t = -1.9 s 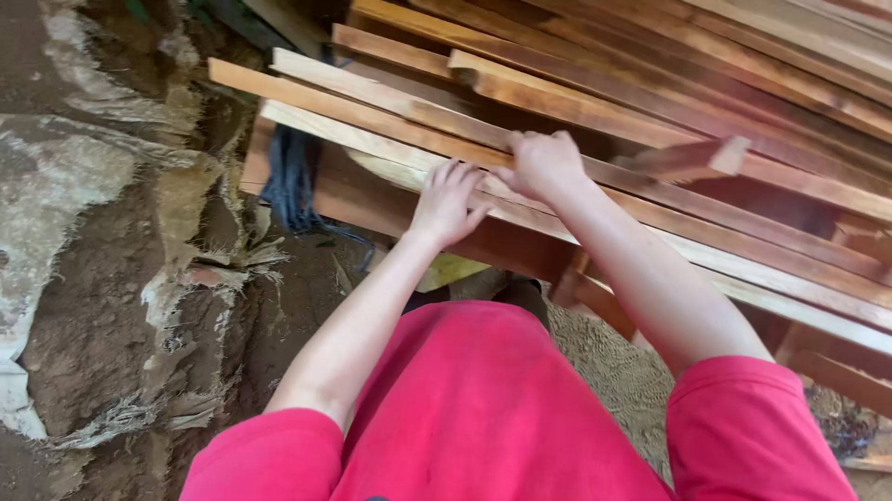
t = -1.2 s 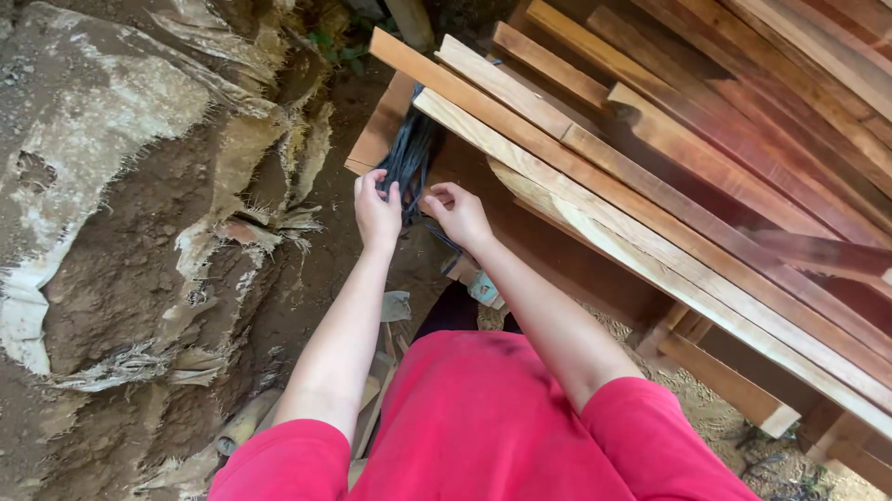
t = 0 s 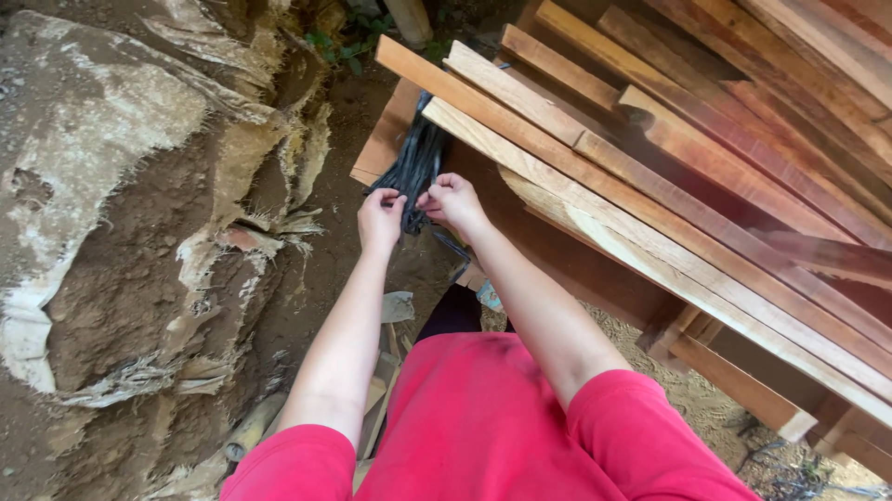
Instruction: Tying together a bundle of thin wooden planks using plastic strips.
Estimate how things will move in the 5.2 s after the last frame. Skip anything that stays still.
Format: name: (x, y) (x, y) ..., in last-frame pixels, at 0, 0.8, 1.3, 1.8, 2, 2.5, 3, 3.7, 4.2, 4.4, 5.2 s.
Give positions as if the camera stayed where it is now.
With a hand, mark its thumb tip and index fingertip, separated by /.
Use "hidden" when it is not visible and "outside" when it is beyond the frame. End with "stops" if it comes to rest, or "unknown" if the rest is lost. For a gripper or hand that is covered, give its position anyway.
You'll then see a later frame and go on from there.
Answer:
dark plastic strip: (415, 206) (683, 182) (699, 179) (689, 261) (689, 265) (669, 266) (685, 288) (697, 286) (718, 243) (722, 247) (731, 200)
left hand: (406, 202)/(399, 198) (466, 216)/(465, 214) (585, 247)/(581, 249) (596, 262)/(619, 251) (592, 263)/(611, 252) (622, 282)/(623, 275) (633, 322)/(635, 315) (681, 302)/(684, 314) (710, 300)/(707, 318) (718, 286)/(714, 303) (738, 218)/(747, 235)
right hand: (431, 191)/(432, 187) (682, 189)/(671, 182) (711, 196)/(705, 180) (718, 188)/(693, 203) (724, 210)/(701, 213) (685, 198)/(671, 208) (712, 281)/(715, 261) (715, 266)/(715, 265) (748, 226)/(738, 212) (747, 228)/(733, 225) (749, 234)/(745, 210)

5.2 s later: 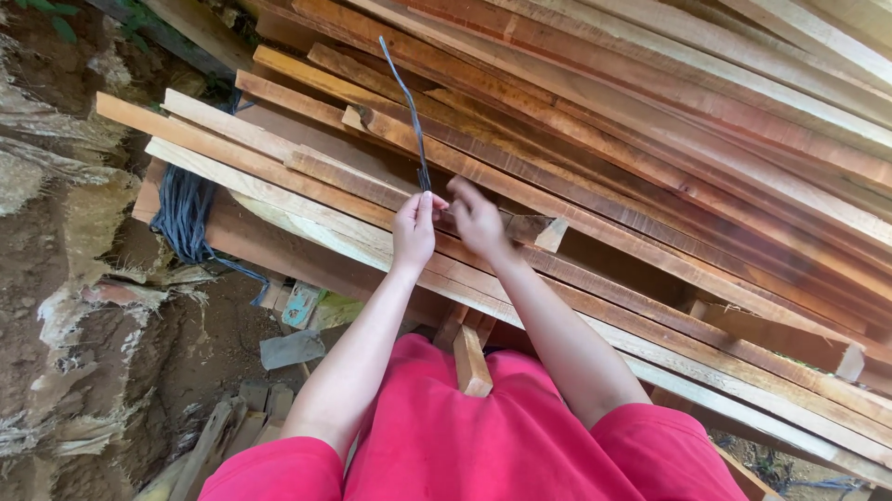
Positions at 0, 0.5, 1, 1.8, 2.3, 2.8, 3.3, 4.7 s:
dark plastic strip: (424, 178) (462, 165) (415, 196) (438, 197) (433, 210) stops
left hand: (428, 193)/(447, 207) (416, 243)/(433, 256) (417, 244)/(430, 259) (444, 191)/(450, 195) (407, 208)/(408, 193) (429, 198)/(432, 196) (442, 209)/(441, 207) (435, 201)/(440, 202)
right hand: (457, 206)/(450, 184) (463, 188)/(453, 187) (431, 210)/(426, 202) (436, 217)/(433, 221) (442, 209)/(440, 219) (443, 201)/(438, 209) (449, 198)/(448, 198) (449, 200)/(440, 196)

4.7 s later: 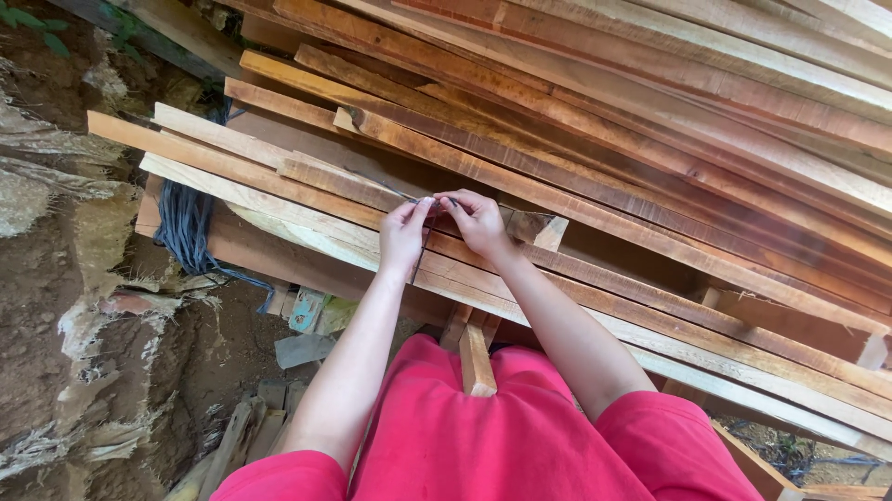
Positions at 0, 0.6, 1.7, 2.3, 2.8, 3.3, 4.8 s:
dark plastic strip: (431, 209) (429, 223) (423, 214) (423, 231) (426, 186) (434, 217) (425, 217)
left hand: (429, 202)/(434, 203) (413, 219)/(435, 229) (423, 220)/(436, 239) (433, 229)/(436, 218) (430, 185)/(439, 201) (437, 231)/(437, 247) (423, 229)/(431, 246)

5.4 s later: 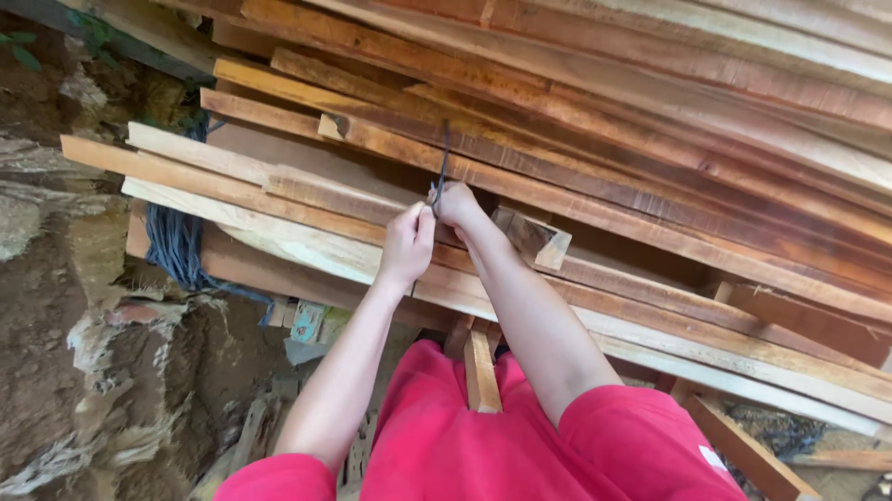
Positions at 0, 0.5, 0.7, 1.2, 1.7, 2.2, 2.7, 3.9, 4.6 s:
dark plastic strip: (438, 202) (432, 214) (444, 207) (431, 220) (432, 222) (425, 216) (424, 195) (433, 200) (432, 200)
left hand: (428, 210)/(427, 233) (426, 229)/(428, 252) (438, 220)/(435, 243) (425, 240)/(427, 260) (424, 240)/(430, 260) (415, 239)/(423, 260) (412, 159)/(422, 183) (428, 203)/(427, 200) (431, 201)/(429, 200)

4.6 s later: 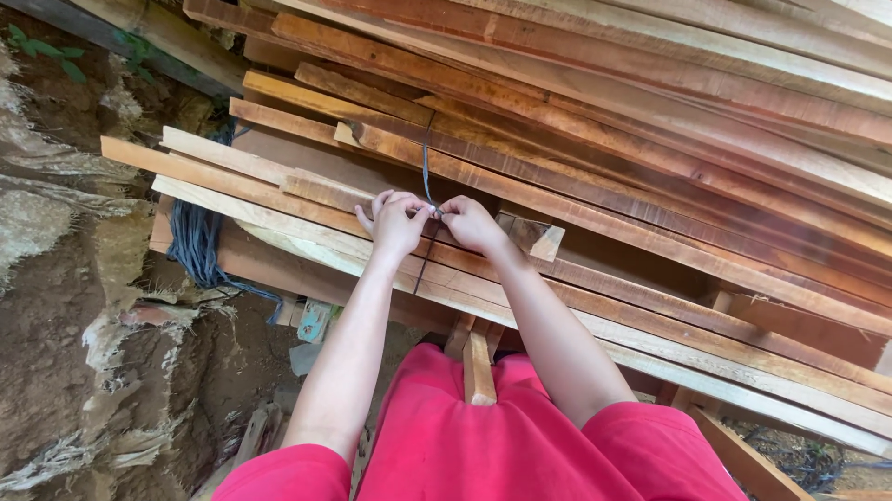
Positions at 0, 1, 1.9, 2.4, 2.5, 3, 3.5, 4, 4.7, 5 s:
dark plastic strip: hidden hidden hidden hidden hidden hidden hidden hidden (206, 243) (238, 262)
left hand: (434, 213)/(432, 212) (425, 196)/(420, 202) (421, 192)/(415, 198) (442, 272)/(405, 234) (442, 274)/(404, 234) (439, 269)/(399, 227) (376, 270)/(369, 248) (187, 282)/(187, 267) (184, 263)/(198, 240) (182, 260)/(195, 240)
right hand: (443, 218)/(441, 219) (455, 240)/(459, 241) (457, 233)/(454, 239) (442, 292)/(461, 242) (441, 292)/(460, 241) (440, 282)/(456, 236) (385, 231)/(387, 209) (213, 264)/(217, 248) (205, 224)/(230, 222) (229, 277)/(242, 247)

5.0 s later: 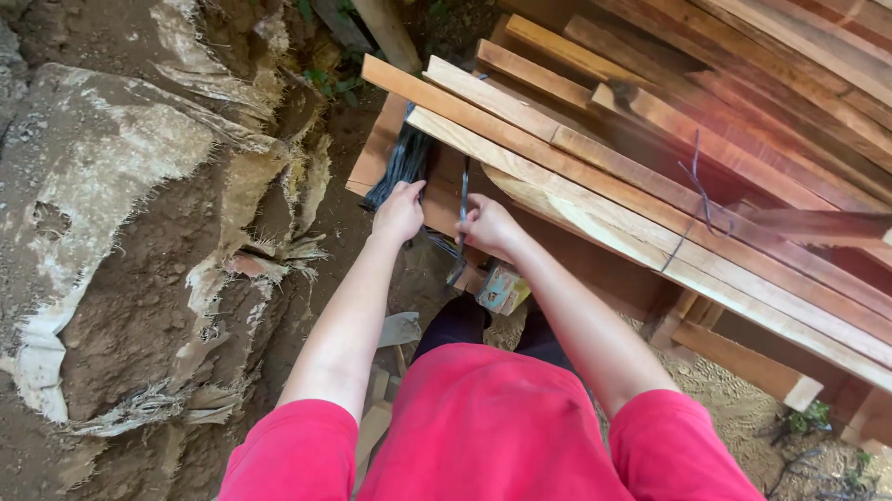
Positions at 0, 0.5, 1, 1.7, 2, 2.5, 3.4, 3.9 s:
dark plastic strip: (463, 216) (604, 207) (859, 303) outside outside outside outside outside
left hand: (413, 202)/(424, 185) (501, 200)/(502, 206) (829, 282)/(832, 282) (839, 399)/(883, 335) (824, 397)/outside (821, 396)/(889, 350) (818, 399)/(884, 353) (822, 398)/outside
right hand: (457, 229)/(464, 202) (602, 226)/(599, 212) (857, 329)/(832, 304) outside/(878, 414) outside/(889, 410) outside/(879, 396) outside outside

